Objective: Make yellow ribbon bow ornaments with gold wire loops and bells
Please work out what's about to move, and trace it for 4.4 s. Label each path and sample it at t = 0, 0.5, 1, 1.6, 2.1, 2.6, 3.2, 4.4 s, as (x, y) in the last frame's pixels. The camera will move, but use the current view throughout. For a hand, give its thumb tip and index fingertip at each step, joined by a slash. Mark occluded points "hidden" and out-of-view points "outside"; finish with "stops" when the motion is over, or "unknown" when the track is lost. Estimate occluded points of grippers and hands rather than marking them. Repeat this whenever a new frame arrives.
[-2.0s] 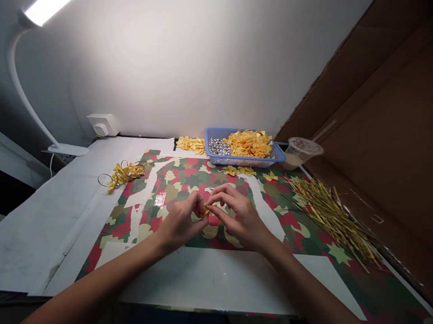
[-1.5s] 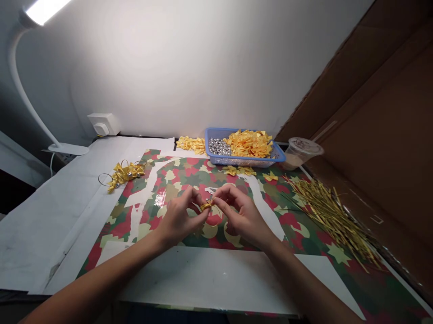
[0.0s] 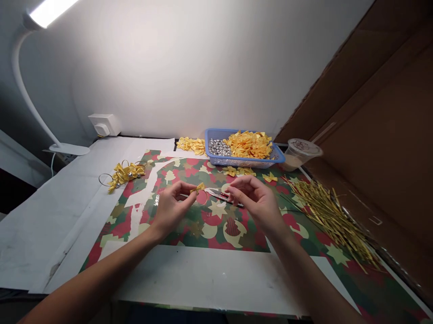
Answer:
yellow ribbon bow with gold wire loop: (201, 188) (207, 193) (205, 194) (203, 190) (204, 192) (204, 192) (204, 193) (203, 199)
left hand: (199, 191)/(197, 191) (205, 196)/(201, 196) (205, 198)/(202, 199) (203, 196)/(198, 192) (202, 197)/(198, 195) (202, 195)/(197, 194) (202, 195)/(187, 192) (202, 200)/(186, 203)
right hand: (228, 187)/(232, 187) (234, 183)/(236, 180) (230, 184)/(233, 183) (208, 195)/(216, 198) (207, 198)/(211, 205) (203, 201)/(210, 208) (214, 191)/(219, 186) (210, 201)/(210, 209)

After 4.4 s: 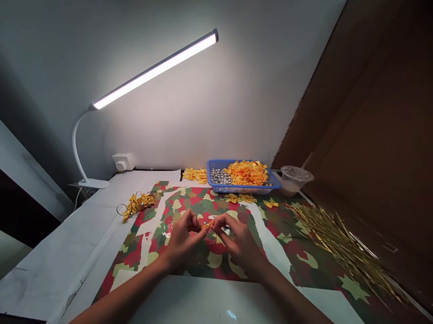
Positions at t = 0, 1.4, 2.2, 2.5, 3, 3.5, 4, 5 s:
yellow ribbon bow with gold wire loop: (209, 225) (213, 227) (213, 231) (213, 235) (214, 235) (215, 234) (213, 233) (219, 236)
left hand: (209, 226)/(194, 228) (210, 226)/(193, 229) (212, 232)/(197, 232) (212, 235)/(199, 235) (213, 237)/(200, 237) (213, 236)/(198, 235) (212, 236)/(197, 234) (217, 238)/(202, 237)
right hand: (216, 226)/(216, 234) (217, 232)/(219, 233) (220, 229)/(222, 236) (220, 230)/(222, 241) (220, 231)/(222, 240) (219, 223)/(231, 227) (216, 232)/(221, 232) (221, 228)/(234, 236)

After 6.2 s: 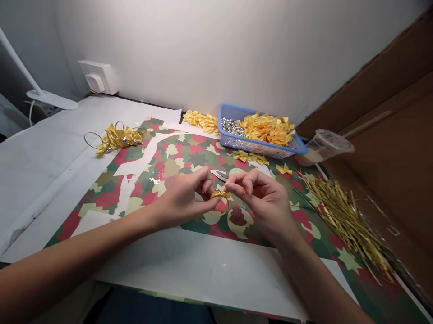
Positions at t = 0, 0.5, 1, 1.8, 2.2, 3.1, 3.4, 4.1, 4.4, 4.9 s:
left hand: (216, 197)/(201, 193) (214, 195)/(198, 189) (214, 199)/(201, 195) (215, 201)/(202, 196) (216, 201)/(201, 196) (216, 201)/(201, 195) (215, 201)/(200, 196) (217, 202)/(201, 197) (225, 201)/(214, 199) (222, 196)/(216, 192)

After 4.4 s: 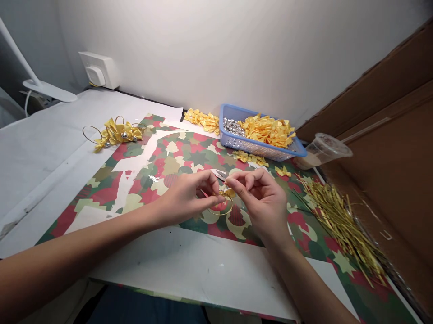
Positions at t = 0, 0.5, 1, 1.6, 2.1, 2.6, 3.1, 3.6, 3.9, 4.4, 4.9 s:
yellow ribbon bow with gold wire loop: (227, 194) (226, 193) (218, 179) (213, 180) (214, 185) (214, 183) (215, 183) (218, 177) (219, 176) (219, 174) (216, 172)
left hand: (225, 200)/(214, 198) (222, 195)/(217, 191) (215, 180)/(207, 175) (211, 183)/(205, 177) (210, 186)/(208, 183) (210, 185)/(211, 184) (213, 184)/(210, 185) (217, 179)/(213, 178) (218, 179)/(214, 179) (218, 177)/(214, 179) (214, 172)/(211, 173)
right hand: (230, 180)/(250, 192) (232, 179)/(250, 190) (228, 183)/(244, 187) (242, 179)/(255, 185) (250, 170)/(252, 165) (250, 166)/(259, 166) (228, 177)/(228, 180) (216, 182)/(215, 188) (216, 183)/(214, 190) (216, 182)/(215, 189) (231, 176)/(229, 183)

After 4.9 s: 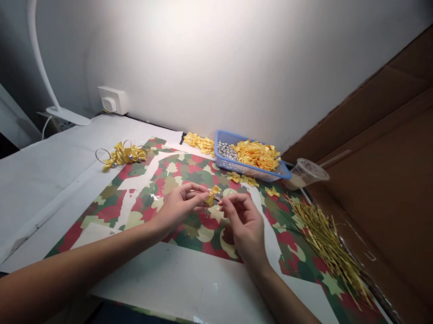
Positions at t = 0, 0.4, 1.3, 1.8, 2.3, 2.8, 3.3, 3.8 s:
left hand: (212, 193)/(209, 194) (209, 193)/(208, 193) (212, 199)/(209, 197) (214, 201)/(213, 199) (216, 201)/(214, 200) (211, 194)/(207, 196) stops
right hand: (226, 198)/(225, 204) (239, 198)/(238, 206) (222, 200)/(222, 205) (215, 203)/(216, 210) (216, 203)/(216, 211) (208, 209)/(208, 210) (211, 207)/(210, 213) (224, 200)/(220, 204)

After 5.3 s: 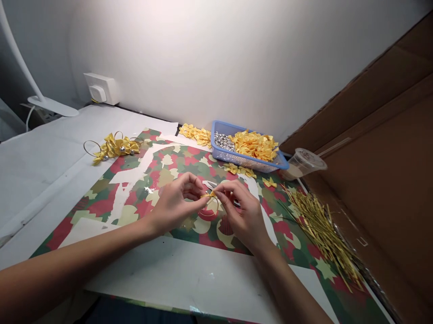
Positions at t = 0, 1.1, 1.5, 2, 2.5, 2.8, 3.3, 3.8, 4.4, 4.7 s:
left hand: (212, 198)/(202, 193) (207, 195)/(188, 192) (207, 192)/(187, 191) (205, 194)/(187, 190) (207, 202)/(192, 197) (207, 201)/(194, 198) (206, 202)/(193, 201) (206, 193)/(187, 192) (210, 191)/(197, 186) (212, 192)/(210, 187)
right hand: (219, 192)/(215, 197) (221, 192)/(218, 197) (216, 194)/(215, 201) (215, 197)/(211, 202) (218, 197)/(209, 200) (217, 197)/(208, 201) (218, 196)/(212, 201) (216, 199)/(209, 204) stops

